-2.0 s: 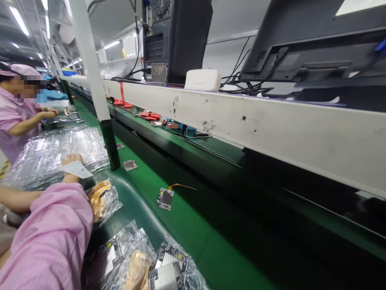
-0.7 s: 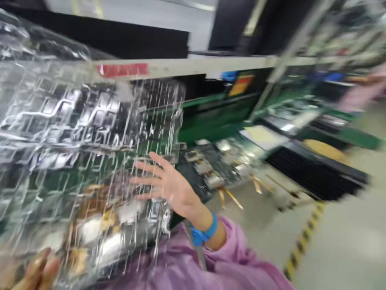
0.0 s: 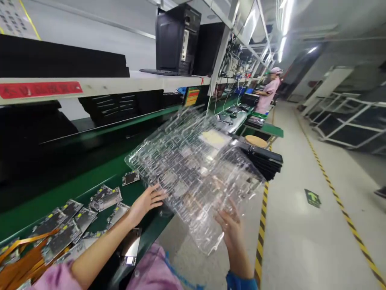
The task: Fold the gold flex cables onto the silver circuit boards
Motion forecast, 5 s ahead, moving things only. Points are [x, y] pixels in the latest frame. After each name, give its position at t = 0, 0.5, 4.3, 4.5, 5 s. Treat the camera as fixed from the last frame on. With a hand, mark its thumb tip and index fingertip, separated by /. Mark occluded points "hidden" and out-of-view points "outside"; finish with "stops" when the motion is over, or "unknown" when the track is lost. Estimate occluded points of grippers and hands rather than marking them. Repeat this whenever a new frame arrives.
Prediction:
clear plastic tray: [196, 176] [218, 184] [160, 163] stops
silver circuit board: hidden hidden [8, 192] [48, 179] [85, 191]
left hand: [150, 186]/[156, 185] [155, 183]/[152, 188] [12, 185]/[13, 187] [47, 176]/[45, 178] [84, 192]/[77, 193]
right hand: [222, 209]/[228, 198] [266, 178]/[269, 174] [97, 180]/[94, 180] [82, 194]/[80, 194] [99, 187]/[103, 185]

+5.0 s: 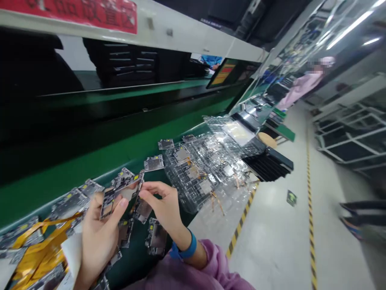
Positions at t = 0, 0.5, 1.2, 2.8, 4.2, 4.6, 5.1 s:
silver circuit board: [123, 194] [226, 167] [194, 151] hidden [189, 155] stops
left hand: [124, 197]/[113, 194] [173, 174]/[175, 165] [181, 170]/[182, 162] [171, 169]/[174, 163] stops
right hand: [139, 191]/[141, 186] [232, 164]/[230, 169] [197, 148]/[197, 149] unknown

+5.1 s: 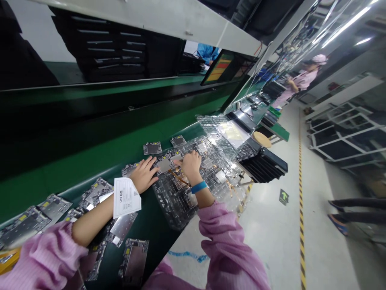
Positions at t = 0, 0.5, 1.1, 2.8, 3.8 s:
silver circuit board: [177, 160] [176, 159] [198, 162] [197, 188] [197, 188]
left hand: [157, 176]/[158, 169] [157, 177]/[158, 170] [157, 177]/[159, 170] outside outside
right hand: [176, 159]/[186, 159] [175, 160]/[183, 161] [201, 157]/[202, 160] unknown

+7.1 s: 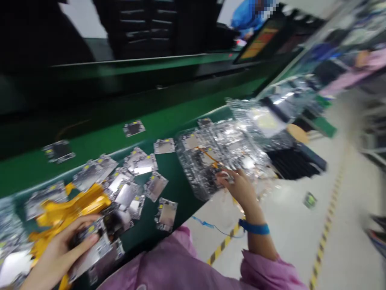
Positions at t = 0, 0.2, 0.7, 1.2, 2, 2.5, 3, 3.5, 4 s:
silver circuit board: hidden [76, 242] outside [15, 282] [73, 242] [79, 217] [88, 213] [94, 211] [92, 214]
silver circuit board: [226, 176] [215, 173] stops
gold flex cable: hidden hidden hidden [53, 206] [78, 199] [108, 191] [112, 191] [118, 189] [121, 190]
right hand: [221, 175]/[224, 170] [187, 190]/[186, 183] [70, 209]/[63, 203] [54, 205]/[60, 203] [79, 195]/[85, 201] [95, 201]/[102, 198] [110, 192]/[104, 191] [115, 190]/[115, 194] [115, 192]/[115, 197]

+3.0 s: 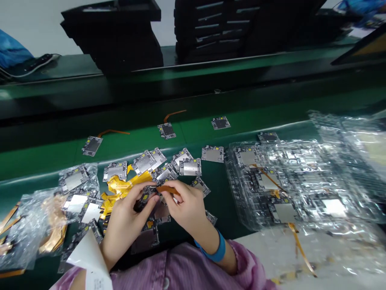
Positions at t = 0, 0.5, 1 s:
gold flex cable: [168, 190] [176, 191] [176, 192]
left hand: [155, 196]/[153, 186] [161, 198]/[157, 191] [163, 197]/[157, 196]
right hand: [166, 190]/[162, 187] [173, 191]/[172, 195] [172, 192]/[170, 196]

